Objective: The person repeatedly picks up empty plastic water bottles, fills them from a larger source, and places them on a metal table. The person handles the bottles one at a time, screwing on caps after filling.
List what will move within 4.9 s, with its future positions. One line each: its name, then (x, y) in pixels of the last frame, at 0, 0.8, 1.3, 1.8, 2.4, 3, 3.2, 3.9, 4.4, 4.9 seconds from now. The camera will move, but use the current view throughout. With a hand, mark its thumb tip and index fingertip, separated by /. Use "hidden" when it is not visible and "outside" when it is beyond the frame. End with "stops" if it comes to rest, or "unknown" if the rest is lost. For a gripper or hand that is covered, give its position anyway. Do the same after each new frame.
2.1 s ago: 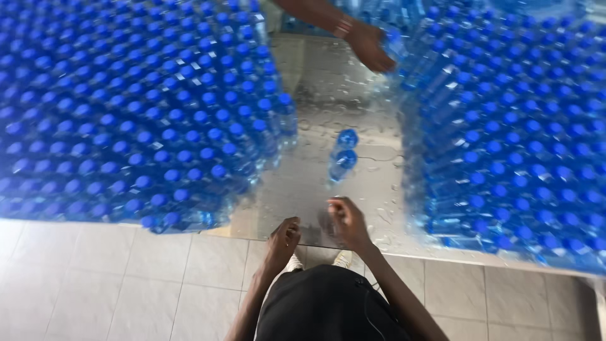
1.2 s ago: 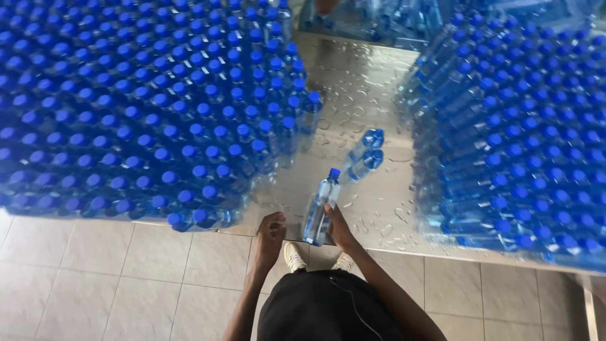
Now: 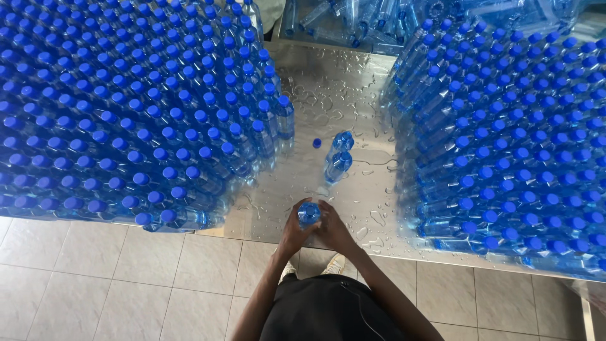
clear blue plastic water bottle: (309, 215) (299, 195) (301, 191) (302, 191) (302, 191) (291, 194) (281, 196) stops
small blue bottle cap: (316, 143) (316, 143) (316, 143) (316, 143) (316, 143) (316, 143) (316, 143) (293, 162) (269, 182) (265, 184)
uncapped blue plastic bottle: (338, 167) (342, 185) (336, 196) (339, 196) (337, 195) (362, 175) (357, 172) stops
left hand: (321, 224)/(308, 198) (311, 204)/(301, 181) (312, 202)/(302, 178) (312, 201)/(303, 177) (311, 202)/(301, 178) (302, 204)/(293, 180) (292, 206)/(283, 182) (292, 205)/(283, 181) (296, 199)/(287, 178) (297, 199)/(288, 183)
right hand: (312, 227)/(320, 200) (331, 199)/(348, 176) (343, 211)/(341, 181) (346, 213)/(344, 182) (336, 212)/(342, 180) (347, 174)/(375, 167) (323, 198)/(343, 189) (303, 166)/(307, 158) (283, 195)/(285, 182) (281, 179)/(271, 181)

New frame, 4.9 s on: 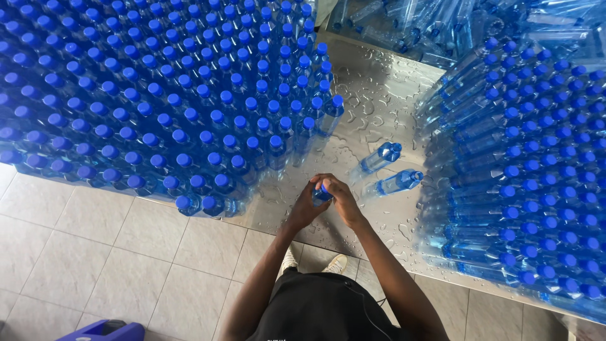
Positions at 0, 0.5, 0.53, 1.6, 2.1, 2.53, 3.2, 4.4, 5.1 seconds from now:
clear blue plastic water bottle: (320, 195) (318, 193) (318, 193) (327, 208) (355, 206) (336, 192) (352, 218) (399, 249) (393, 238)
small blue bottle cap: (324, 189) (322, 184) (322, 185) (362, 200) (374, 203) (342, 184) (375, 220) (445, 256) (437, 243)
left hand: (333, 201)/(323, 182) (334, 201)/(322, 181) (334, 200)/(322, 180) (329, 216)/(327, 202) (349, 217)/(351, 195) (351, 206)/(338, 180) (348, 231)/(356, 207) (401, 261)/(411, 239) (392, 238)/(406, 227)
right hand: (325, 180)/(313, 181) (320, 178)/(314, 178) (322, 177)/(315, 176) (370, 196)/(362, 188) (377, 196)/(395, 217) (400, 200)/(398, 197) (375, 228)/(378, 215) (452, 241)/(449, 267) (437, 231)/(434, 244)

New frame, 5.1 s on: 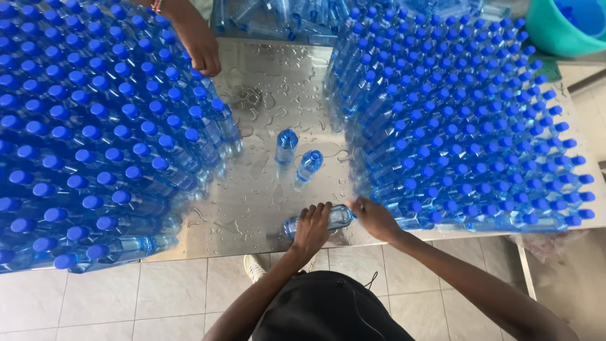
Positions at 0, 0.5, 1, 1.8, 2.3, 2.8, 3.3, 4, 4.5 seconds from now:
clear blue plastic water bottle: (320, 221) (345, 149) hidden hidden hidden hidden hidden hidden hidden
small blue bottle cap: (355, 212) (356, 131) hidden hidden hidden hidden hidden hidden hidden
clear blue plastic water bottle: (205, 150) (205, 150) (205, 150) (252, 204) (261, 210) (270, 209) (273, 221) (277, 247) (311, 230)
left hand: (322, 220)/(330, 206) (318, 220)/(302, 188) (250, 253)/(238, 239) (265, 221)/(238, 183) (270, 216)/(261, 207) (278, 228)/(266, 203) (275, 241)/(273, 213) (291, 266)/(299, 237) (325, 245)/(321, 218)
right hand: (351, 201)/(356, 214) (353, 135)/(359, 126) (245, 167)/(241, 154) (260, 214)/(272, 183) (292, 194)/(289, 188) (282, 199)/(278, 191) (288, 223)/(298, 204) (308, 219)/(326, 234) (341, 215)/(350, 222)

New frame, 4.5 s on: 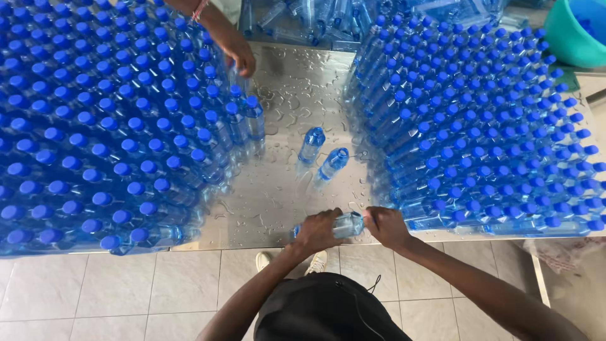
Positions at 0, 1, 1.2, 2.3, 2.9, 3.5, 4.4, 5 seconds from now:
clear blue plastic water bottle: (210, 169) (210, 169) (210, 169) (283, 210) (299, 222) (310, 234) (389, 176) hidden
left hand: (344, 242)/(341, 216) (274, 252)/(264, 236) (247, 249)/(236, 236) (293, 219)/(288, 199) (311, 234)/(306, 211) (316, 238)/(318, 224) (323, 228)/(315, 200) (252, 253)/(241, 237)
right hand: (361, 214)/(369, 222) (345, 147)/(345, 140) (221, 189)/(226, 164) (293, 206)/(303, 196) (325, 201)/(336, 215) (348, 218)/(350, 229) (384, 174)/(399, 166) (243, 135)/(257, 107)

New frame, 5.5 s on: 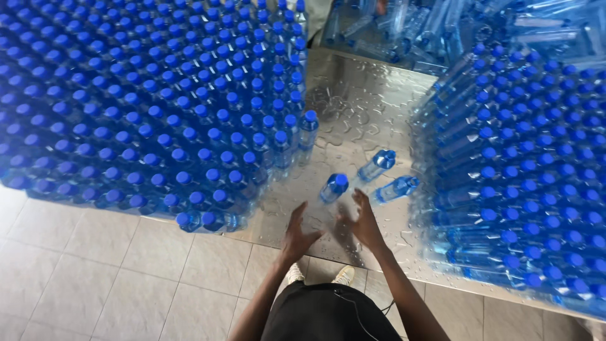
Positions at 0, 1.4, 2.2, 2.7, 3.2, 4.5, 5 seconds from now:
clear blue plastic water bottle: (333, 189) (333, 221) (351, 221) (357, 226) (374, 245) (467, 226) hidden
left hand: (324, 231)/(307, 200) (337, 227)/(333, 217) (359, 234)/(358, 209) (356, 240)/(363, 213) (376, 263)/(371, 238) (358, 254)/(360, 231) (296, 252)/(291, 232)
right hand: (338, 215)/(356, 189) (371, 217)/(368, 208) (382, 210)/(398, 230) (385, 226)/(396, 230) (399, 243)/(397, 238) (465, 232)/(491, 224) (272, 160)/(289, 143)

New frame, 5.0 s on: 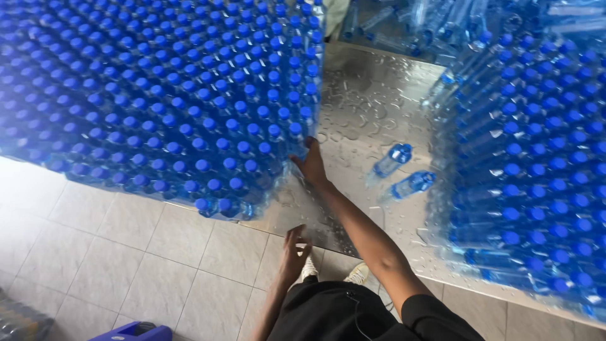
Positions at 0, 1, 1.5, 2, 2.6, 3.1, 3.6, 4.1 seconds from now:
clear blue plastic water bottle: (303, 153) (364, 213) (364, 224) (368, 228) (366, 238) (336, 252) (350, 267) (424, 264)
left hand: (310, 245)/(306, 225) (370, 234)/(357, 213) (368, 239)/(352, 225) (369, 250)/(363, 219) (368, 260)/(363, 230) (349, 283)/(367, 248) (348, 288)/(348, 284) (431, 279)/(433, 256)
right hand: (289, 154)/(306, 138) (385, 209)/(385, 195) (392, 219)/(387, 209) (391, 222)/(390, 221) (389, 241)/(391, 230) (374, 244)/(384, 245) (389, 274)/(396, 270) (455, 276)/(459, 268)

